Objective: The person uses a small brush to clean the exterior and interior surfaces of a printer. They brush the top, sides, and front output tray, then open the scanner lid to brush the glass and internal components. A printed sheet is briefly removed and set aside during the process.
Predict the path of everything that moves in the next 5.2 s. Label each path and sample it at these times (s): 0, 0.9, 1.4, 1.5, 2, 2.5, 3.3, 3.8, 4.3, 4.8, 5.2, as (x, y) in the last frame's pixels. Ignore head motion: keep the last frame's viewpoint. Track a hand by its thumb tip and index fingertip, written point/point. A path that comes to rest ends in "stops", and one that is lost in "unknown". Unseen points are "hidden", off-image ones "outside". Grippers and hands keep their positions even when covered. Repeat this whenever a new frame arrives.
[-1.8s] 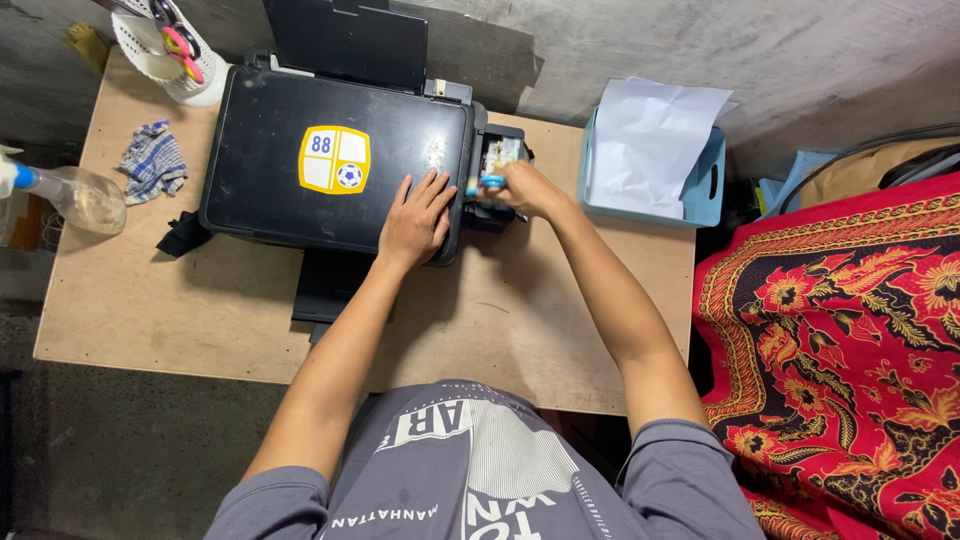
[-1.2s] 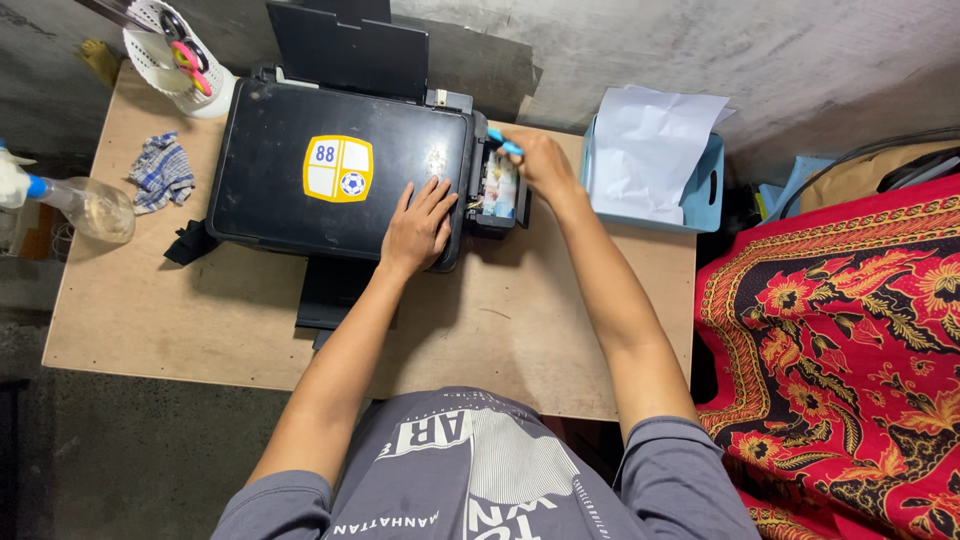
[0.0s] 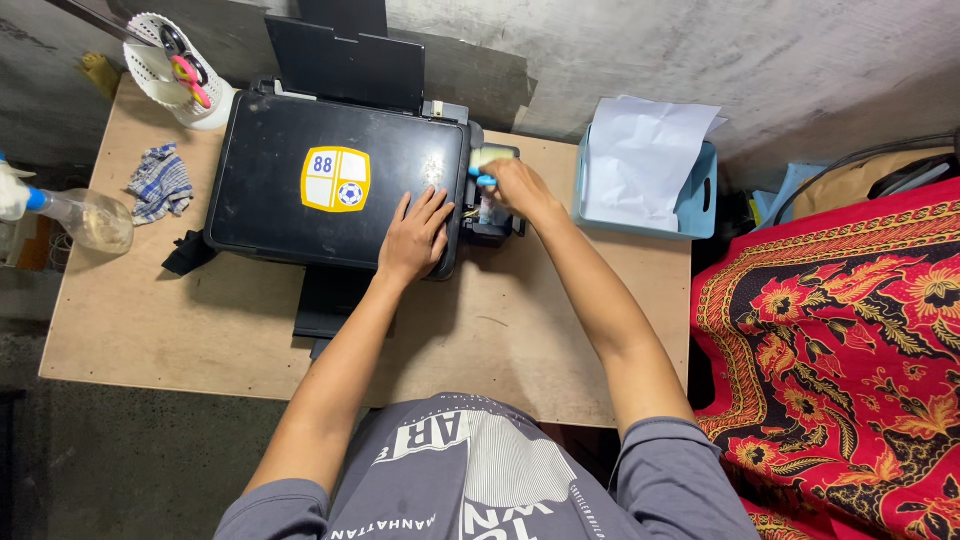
small blue brush: (485, 171) (501, 167) (507, 208) (506, 178) (484, 186) (513, 148) (513, 192) (500, 181) (509, 176) (489, 175) (497, 223)
right hand: (491, 185)/(479, 167) (507, 179)/(499, 167) (499, 206)/(513, 210) (503, 176)/(515, 182) (477, 186)/(491, 195) (510, 157)/(506, 150) (510, 192)/(512, 190) (516, 196)/(499, 180) (507, 181)/(505, 176) (498, 188)/(485, 173) (496, 224)/(489, 220)

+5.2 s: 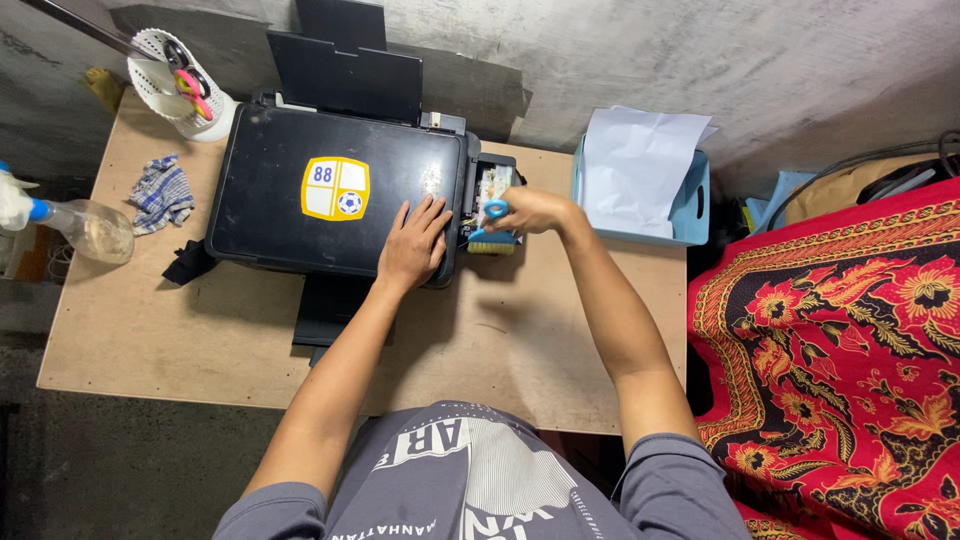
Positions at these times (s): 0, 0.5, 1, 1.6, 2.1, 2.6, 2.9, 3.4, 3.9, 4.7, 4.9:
small blue brush: (492, 228) (486, 174) (498, 217) (496, 192) (501, 223) (483, 175) (481, 219) (497, 160) (492, 206) (528, 181) (530, 218)
right hand: (491, 229)/(484, 225) (495, 185)/(480, 170) (493, 222)/(488, 218) (504, 204)/(492, 192) (493, 222)/(506, 225) (491, 183)/(475, 166) (490, 224)/(475, 219) (495, 166)/(497, 163) (501, 211)/(489, 209) (530, 191)/(530, 178) (538, 225)/(530, 213)

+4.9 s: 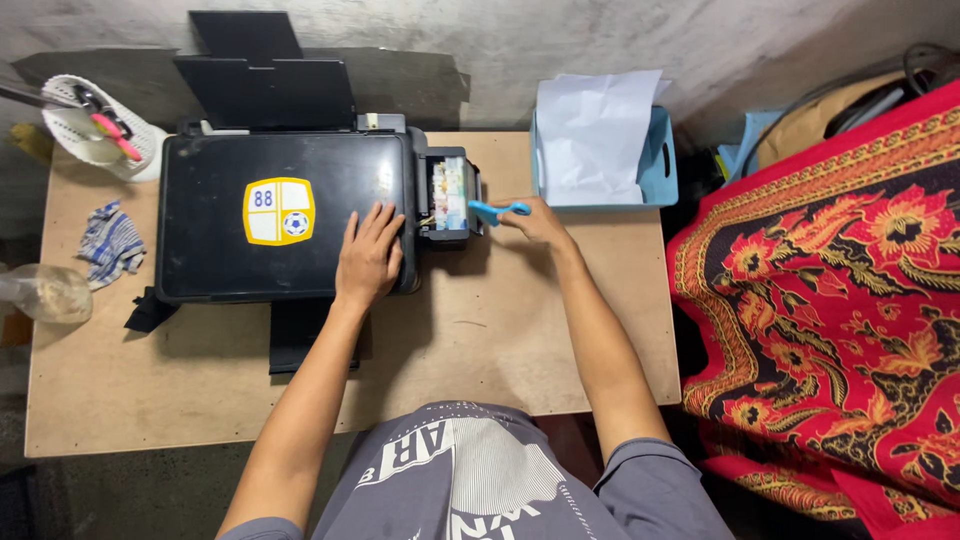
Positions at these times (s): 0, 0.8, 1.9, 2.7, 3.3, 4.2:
small blue brush: (492, 212) (482, 191) (457, 308) (310, 340) (309, 364) (283, 338)
left hand: (396, 242)/(400, 216) (394, 240)/(398, 215) (385, 271)/(392, 238) (250, 302)/(235, 268) (251, 304)/(237, 261) (213, 316)/(203, 285)
right hand: (500, 218)/(491, 207) (489, 201)/(481, 187) (468, 299)/(476, 290) (320, 355)/(311, 342) (324, 371)/(314, 357) (292, 347)/(290, 330)

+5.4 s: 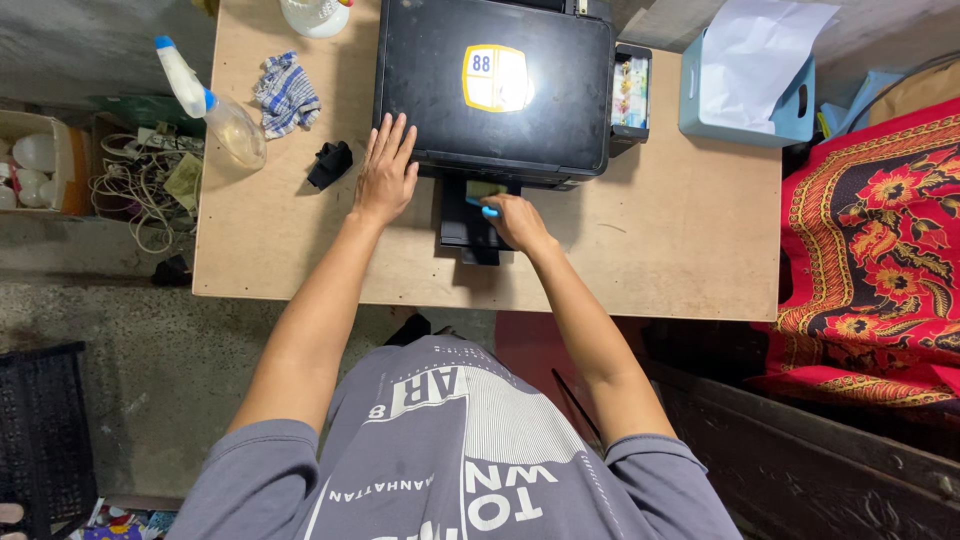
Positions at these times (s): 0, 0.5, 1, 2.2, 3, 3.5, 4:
small blue brush: (483, 202) (493, 214) (499, 206) (476, 238) (454, 196) (461, 190) (554, 188)
right hand: (486, 212)/(481, 199) (514, 222)/(497, 209) (508, 220)/(499, 205) (486, 241)/(475, 231) (454, 205)/(455, 202) (466, 186)/(465, 179) (547, 190)/(553, 188)

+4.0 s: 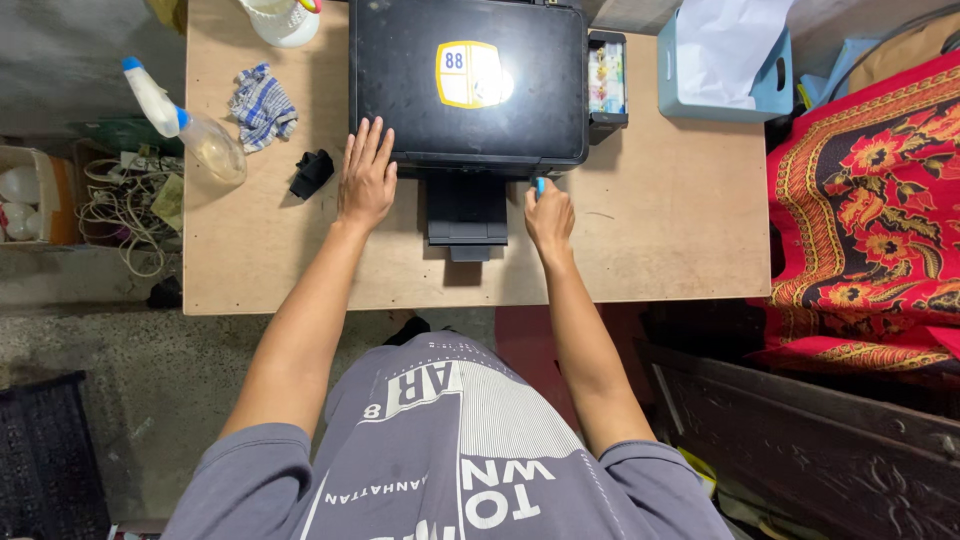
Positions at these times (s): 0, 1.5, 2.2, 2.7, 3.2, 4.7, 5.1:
small blue brush: (538, 186) (522, 213) (444, 223) (461, 230) (543, 202) (520, 196) (572, 204)
right hand: (532, 189)/(537, 187) (525, 205)/(529, 206) (439, 230)/(447, 234) (467, 216)/(461, 216) (536, 206)/(545, 213) (522, 189)/(526, 190) (578, 206)/(585, 194)

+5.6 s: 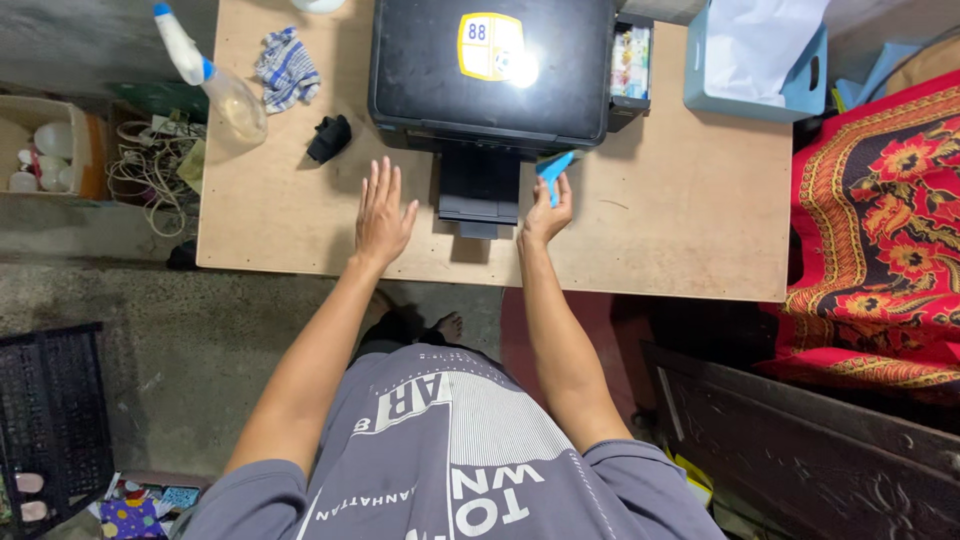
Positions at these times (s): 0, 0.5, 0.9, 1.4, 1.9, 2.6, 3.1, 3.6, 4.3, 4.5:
small blue brush: (554, 172) (429, 167) (391, 164) (556, 164) (599, 171) (394, 161) (462, 151) (613, 175) (476, 159) (416, 158)
left hand: (416, 204)/(393, 166) (382, 242)/(363, 214) (373, 239)/(353, 210) (427, 227)/(415, 198) (435, 229)/(425, 199) (403, 239)/(391, 210) (415, 237)/(403, 209) (423, 238)/(413, 210) (408, 233)/(396, 205) (398, 239)/(389, 207)
right hand: (540, 180)/(558, 172) (425, 183)/(433, 162) (405, 187)/(401, 159) (554, 185)/(565, 163) (586, 185)/(604, 172) (412, 185)/(405, 158) (473, 174)/(472, 149) (599, 189)/(616, 174) (464, 176)/(475, 160) (413, 181)/(418, 159)

